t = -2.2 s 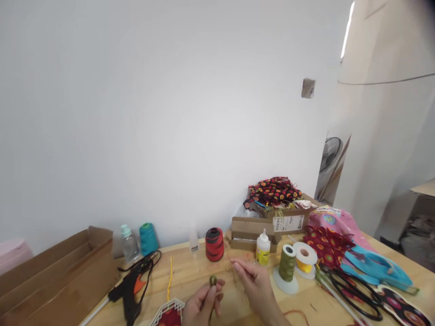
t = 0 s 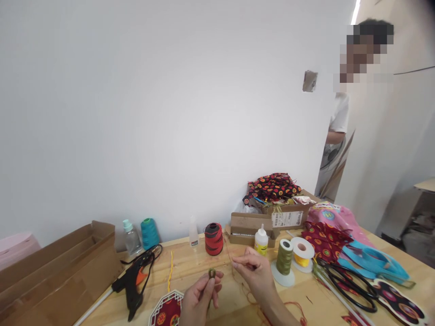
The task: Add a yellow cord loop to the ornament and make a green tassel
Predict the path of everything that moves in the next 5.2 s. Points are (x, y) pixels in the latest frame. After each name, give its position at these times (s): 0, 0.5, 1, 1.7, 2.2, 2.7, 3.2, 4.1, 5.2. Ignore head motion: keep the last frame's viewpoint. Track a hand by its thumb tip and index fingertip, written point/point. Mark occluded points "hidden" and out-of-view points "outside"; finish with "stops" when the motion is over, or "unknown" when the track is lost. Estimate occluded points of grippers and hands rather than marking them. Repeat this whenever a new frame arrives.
green tassel: (212, 275) (212, 276) (213, 277) (214, 278) (224, 282) (215, 278) (214, 277) (221, 280) (218, 279)
thin red cord: (233, 264) (231, 262) (230, 264) (229, 271) (231, 283) (223, 283) (222, 279) (225, 281) (222, 290)
left hand: (217, 279)/(222, 281) (217, 280)/(223, 284) (217, 280)/(224, 280) (218, 280)/(225, 283) (229, 286)/(237, 289) (221, 280)/(228, 285) (219, 277)/(223, 293) (224, 283)/(230, 298) (221, 282)/(230, 287)
right hand: (233, 262)/(232, 264) (232, 260)/(227, 264) (231, 264)/(228, 264) (230, 271)/(226, 259) (233, 267)/(228, 259) (227, 281)/(222, 274) (229, 282)/(223, 280) (228, 282)/(220, 274) (226, 295)/(223, 288)

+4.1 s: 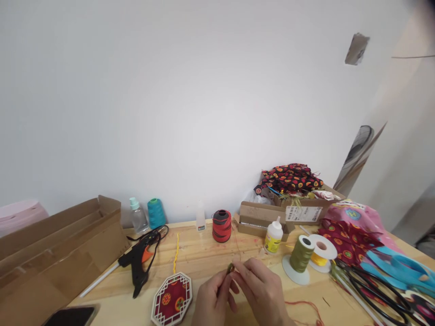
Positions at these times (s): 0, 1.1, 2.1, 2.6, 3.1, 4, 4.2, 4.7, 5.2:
green tassel: (230, 270) (227, 268) (227, 269) (232, 271) (235, 275) (239, 282) (241, 284) (231, 286) (220, 281)
thin red cord: (235, 271) (231, 280) (232, 275) (229, 273) (230, 273) (244, 263) (240, 260) (251, 286) (244, 293)
left hand: (234, 273)/(239, 289) (231, 272)/(238, 277) (230, 272)/(237, 285) (227, 279)/(234, 290) (227, 287)/(240, 298) (241, 283)/(243, 306) (242, 286)/(247, 301) (237, 283)/(243, 297) (218, 284)/(228, 255)
right hand: (238, 273)/(230, 264) (235, 285)/(231, 278) (231, 276)/(235, 264) (228, 274)/(228, 266) (230, 272)/(229, 282) (245, 250)/(247, 261) (239, 250)/(242, 259) (224, 246)/(230, 252) (205, 241)/(212, 249)

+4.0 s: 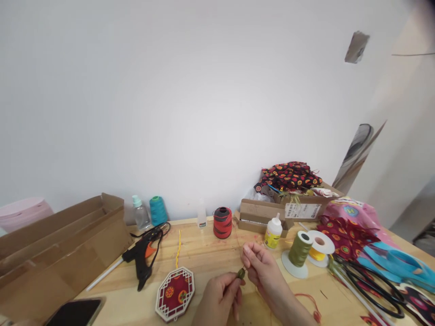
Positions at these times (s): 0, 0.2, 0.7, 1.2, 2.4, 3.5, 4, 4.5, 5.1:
green tassel: (240, 275) (242, 277) (232, 279) (223, 272) (215, 276) (204, 297) (209, 302) (213, 307) (223, 312)
thin red cord: (245, 257) (241, 255) (252, 277) (245, 282) (236, 275) (228, 261) (228, 272) (226, 268) (232, 270)
left hand: (241, 277)/(243, 297) (243, 278)/(248, 293) (238, 275)/(244, 289) (220, 276)/(229, 249) (214, 236)/(225, 258) (209, 254)/(211, 265) (221, 259)/(224, 273) (224, 262)/(228, 276) (227, 263)/(237, 268)
right hand: (245, 244)/(247, 256) (240, 244)/(242, 253) (225, 240)/(231, 246) (207, 235)/(214, 243) (210, 233)/(215, 240) (244, 256)/(247, 269) (237, 254)/(229, 241) (228, 260)/(222, 259) (232, 254)/(227, 263)

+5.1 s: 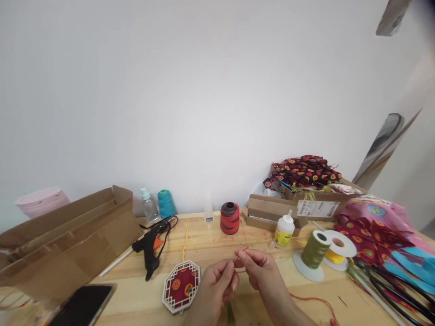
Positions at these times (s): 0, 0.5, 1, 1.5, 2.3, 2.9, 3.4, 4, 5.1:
green tassel: (229, 311) (230, 296) (230, 299) (229, 302) (229, 311) (228, 319) (223, 308) (222, 310) (224, 302)
thin red cord: (239, 267) (239, 264) (242, 261) (241, 262) (251, 265) (244, 266) (241, 261) (240, 260) (234, 261)
left hand: (233, 260)/(244, 266) (228, 258)/(235, 249) (236, 268)/(231, 243) (234, 263)/(241, 253) (250, 279)/(252, 290) (240, 275)/(242, 284) (239, 268)/(242, 276) (238, 264)/(241, 273) (234, 261)/(237, 280)
right hand: (239, 251)/(234, 260) (242, 249)/(239, 259) (244, 247)/(249, 264) (243, 249)/(242, 264) (255, 246)/(251, 250) (250, 258)/(249, 265) (247, 255)/(249, 263) (244, 251)/(246, 259) (243, 264)/(238, 267)

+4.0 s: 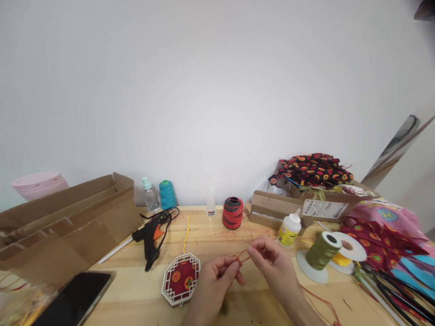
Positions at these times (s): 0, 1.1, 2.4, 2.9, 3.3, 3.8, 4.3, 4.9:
green tassel: (224, 306) (227, 299) (230, 296) (229, 297) (225, 295) (223, 288) (220, 286) (237, 276)
thin red cord: (243, 256) (238, 257) (237, 255) (237, 257) (237, 262) (240, 255) (242, 258) (235, 261)
left hand: (241, 261)/(243, 269) (238, 258)/(240, 276) (237, 256)/(241, 272) (222, 248)/(236, 255) (229, 251)/(238, 261) (223, 247)/(233, 250) (224, 246)/(230, 254) (223, 244)/(229, 252)
right hand: (249, 248)/(250, 256) (248, 261)/(242, 264) (240, 259)/(238, 274) (243, 269)/(241, 279) (245, 280)/(240, 289) (241, 309)/(237, 316) outside (259, 258)/(258, 265)

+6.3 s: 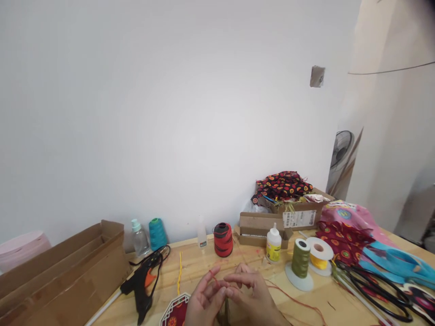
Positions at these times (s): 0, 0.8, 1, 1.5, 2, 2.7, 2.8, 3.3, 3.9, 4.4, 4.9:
green tassel: (224, 312) (224, 318) (227, 319) (226, 314) (225, 316) (222, 322) (223, 323) outside outside outside (227, 312)
thin red cord: (222, 283) (225, 285) (229, 287) (227, 287) (228, 289) (226, 282) (228, 280) (230, 280) (230, 282) (228, 285) (227, 281)
left hand: (227, 286)/(220, 268) (229, 289)/(219, 266) (231, 291)/(222, 268) (227, 286)/(223, 266) (228, 288)/(227, 267) (227, 285)/(224, 263) (229, 287)/(227, 266) (232, 291)/(227, 265) (232, 296)/(230, 268) (231, 289)/(230, 266) (223, 280)/(229, 278)
right hand: (227, 288)/(224, 281) (231, 283)/(230, 292) (234, 279)/(235, 291) (236, 280)/(234, 288) (237, 281)/(235, 289) (230, 283)/(229, 304) (230, 282)/(228, 305) (230, 282)/(227, 291) (230, 281)/(232, 301) (231, 281)/(231, 287) (230, 287)/(228, 294)

